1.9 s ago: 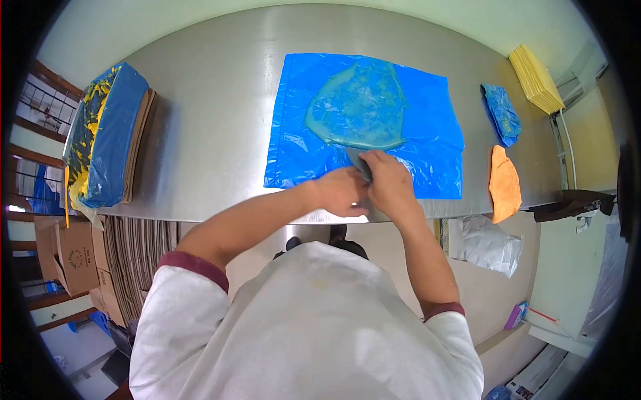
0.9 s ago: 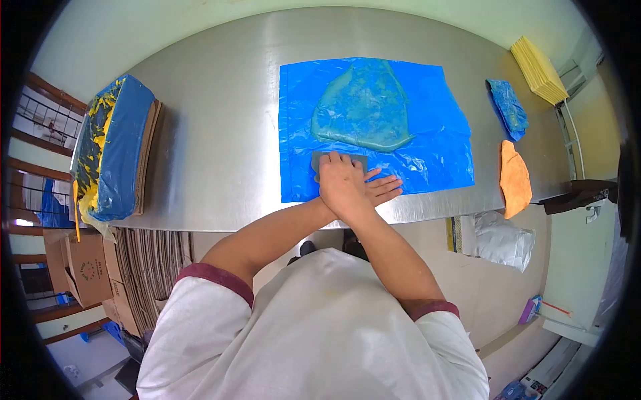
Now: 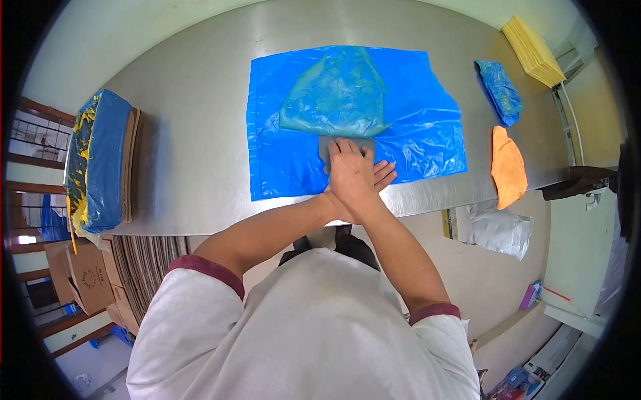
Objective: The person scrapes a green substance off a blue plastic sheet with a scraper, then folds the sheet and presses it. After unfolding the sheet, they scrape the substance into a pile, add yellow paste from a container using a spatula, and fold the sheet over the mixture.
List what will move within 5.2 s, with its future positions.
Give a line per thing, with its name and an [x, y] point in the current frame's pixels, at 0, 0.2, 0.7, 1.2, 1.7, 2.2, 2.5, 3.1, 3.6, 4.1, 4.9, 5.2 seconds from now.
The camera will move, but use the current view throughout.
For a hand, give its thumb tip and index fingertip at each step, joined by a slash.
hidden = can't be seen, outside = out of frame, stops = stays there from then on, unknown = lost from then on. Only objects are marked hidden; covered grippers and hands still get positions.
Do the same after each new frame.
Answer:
large blue plastic sheet: [353, 117] [351, 110] [348, 106] [351, 107] [347, 106] [347, 107] [346, 106] [343, 107] [343, 107] [356, 106] outside [321, 59]
gray plastic scraper: [345, 152] [343, 148] [327, 136] [355, 146] [363, 134] [373, 126] [346, 141] [328, 132] [310, 134] [486, 166] [481, 164] [481, 164]
left hand: [377, 211]/[391, 173] [379, 212]/[390, 173] [377, 187]/[394, 167] [392, 187]/[408, 159] [391, 190]/[399, 158] [390, 191]/[395, 162] [393, 187]/[404, 151] [392, 180]/[405, 152] [395, 185]/[404, 151] [392, 172]/[394, 154] unknown
right hand: [332, 162]/[334, 150] [338, 160]/[334, 143] [308, 150]/[314, 139] [352, 158]/[353, 148] [364, 148]/[353, 129] [374, 140]/[365, 122] [340, 153]/[337, 142] [321, 142]/[323, 134] [309, 145]/[303, 135] [491, 170]/[489, 165] [485, 171]/[482, 167] [484, 170]/[482, 167]

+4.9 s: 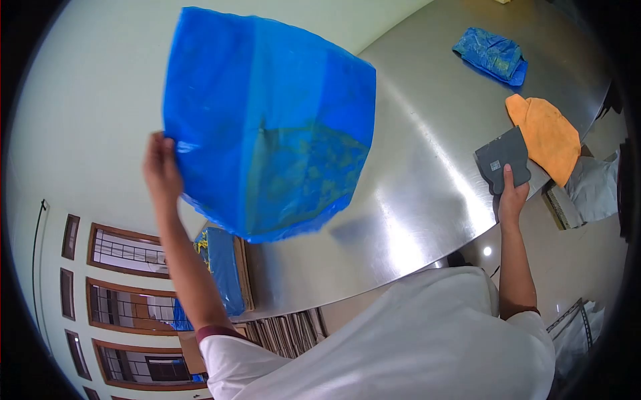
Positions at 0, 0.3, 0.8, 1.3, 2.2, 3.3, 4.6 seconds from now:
large blue plastic sheet: [268, 125] [315, 171] [363, 199] [349, 193] [336, 206] [331, 209] [339, 208]
gray plastic scraper: [502, 160] [501, 160] [499, 161] [498, 184] [380, 220] [351, 239] [346, 242]
left hand: [167, 137]/[172, 138] [234, 127]/[232, 127] [332, 185]/[321, 177] [355, 167]/[351, 150] [453, 245]/[426, 223] [433, 209]/[417, 185] [419, 214]/[407, 193]
right hand: [508, 165]/[507, 161] [506, 165]/[505, 161] [501, 165]/[503, 162] [504, 187]/[509, 177] [397, 220]/[377, 220] [359, 232]/[349, 233] [357, 240]/[339, 244]

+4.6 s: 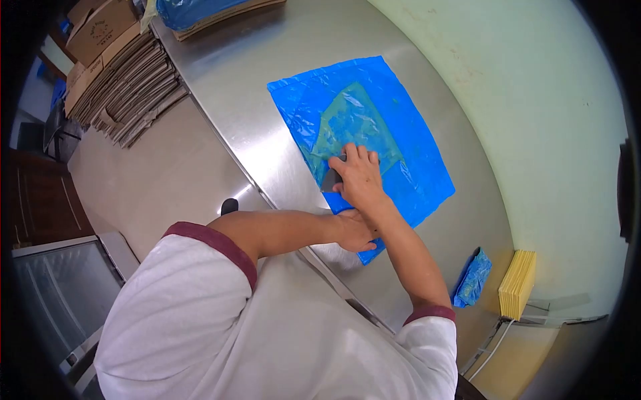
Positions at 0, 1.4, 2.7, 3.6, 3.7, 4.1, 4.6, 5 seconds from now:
large blue plastic sheet: [363, 147] [356, 144] [358, 122] [362, 134] [364, 136] [365, 141] stops
gray plastic scraper: [335, 174] [328, 152] [325, 135] [324, 182] [324, 183] [340, 183] [338, 189] [335, 177]
left hand: [374, 247]/[389, 228] [300, 190]/[315, 179] [299, 173]/[310, 161] [314, 218]/[329, 201] [312, 221]/[319, 206] [315, 224]/[328, 207] [318, 229]/[331, 225] [324, 228]/[352, 218]
right hand: [339, 186]/[332, 166] [327, 161]/[338, 137] [326, 141]/[334, 124] [330, 197]/[329, 177] [325, 200]/[328, 178] [336, 200]/[344, 180] [327, 200]/[332, 184] [324, 183]/[330, 171]

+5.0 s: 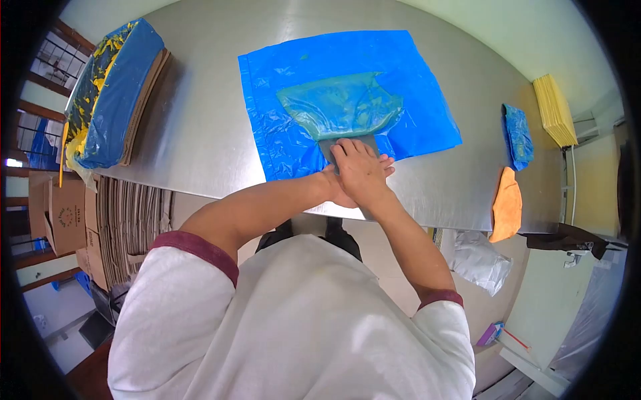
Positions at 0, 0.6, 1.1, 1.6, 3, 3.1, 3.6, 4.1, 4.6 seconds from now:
large blue plastic sheet: [346, 100] [339, 100] [343, 97] [350, 95] [349, 93] [347, 94] [343, 90] [338, 93] [332, 91]
gray plastic scraper: [346, 152] [325, 148] [346, 155] [361, 132] [358, 141] [352, 137] [347, 123] [322, 143] [307, 125]
left hand: [371, 197]/[386, 170] [370, 199]/[392, 170] [380, 194]/[403, 159] [379, 193]/[387, 163] [371, 178]/[382, 158] [372, 180]/[384, 158] [380, 178]/[382, 160] [345, 177]/[359, 156] [348, 179]/[365, 152]
right hand: [341, 165]/[337, 150] [315, 161]/[317, 148] [353, 167]/[352, 157] [364, 147]/[355, 135] [359, 155]/[349, 140] [349, 154]/[341, 137] [360, 139]/[341, 125] [318, 155]/[310, 141] [297, 139]/[296, 123]

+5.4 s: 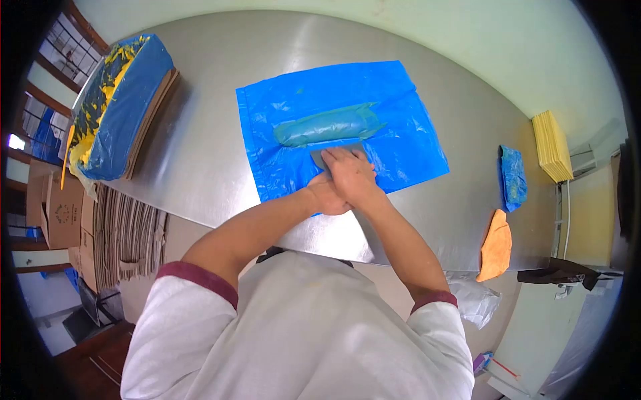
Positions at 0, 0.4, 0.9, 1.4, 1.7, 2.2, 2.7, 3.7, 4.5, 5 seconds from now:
large blue plastic sheet: [339, 127] [335, 127] [331, 138] [339, 138] [341, 151] [328, 158] [327, 154] [333, 153] [323, 161] [324, 163]
gray plastic scraper: [335, 158] [348, 147] [309, 174] [311, 166] [427, 188] [403, 210] [337, 221] [341, 180] [452, 212] [452, 220]
left hand: [354, 199]/[366, 180] [360, 203]/[364, 184] [334, 211]/[344, 182] [336, 213]/[343, 186] [391, 208]/[398, 187] [287, 241]/[281, 209] [324, 261]/[331, 242] [332, 260]/[345, 231] [248, 190]/[235, 182] [237, 180]/[226, 176]
right hand: [335, 169]/[326, 154] [349, 162]/[339, 145] [304, 189]/[299, 174] [323, 189]/[312, 167] [440, 201]/[441, 191] [410, 222]/[417, 208] [321, 240]/[323, 217] [322, 190]/[331, 175] [438, 214]/[458, 197] [354, 210]/[355, 189]

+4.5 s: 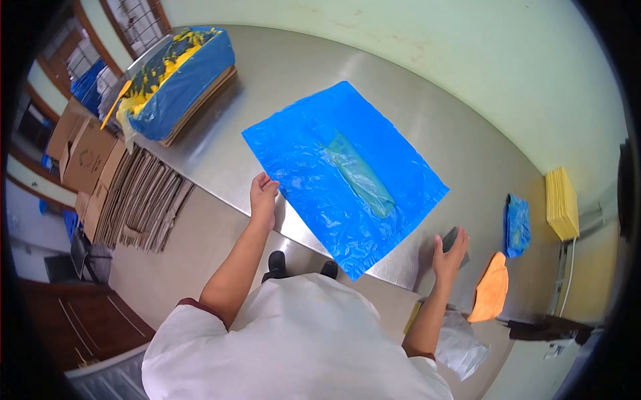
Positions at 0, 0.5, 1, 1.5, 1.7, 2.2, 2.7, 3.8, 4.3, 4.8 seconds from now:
large blue plastic sheet: [346, 172] [346, 174] [345, 172] [337, 161] [328, 154] [337, 158] [341, 149] [355, 158] [380, 167] [377, 171]
left hand: [276, 180]/[266, 172] [269, 169]/[259, 165] [263, 154]/[255, 151] [278, 137]/[270, 142] [308, 128]/[305, 130] [289, 105]/[286, 101] [236, 119]/[236, 115] [319, 144]/[318, 134] [407, 206]/[392, 197] [399, 193]/[392, 192]
right hand: [439, 240]/[459, 227] [363, 216]/[368, 197] [340, 218]/[343, 200] [302, 184]/[309, 168] [307, 157]/[317, 152] [333, 141]/[338, 134] [407, 158]/[421, 150] [392, 205]/[403, 193] [388, 231]/[398, 219] [411, 197]/[419, 187]

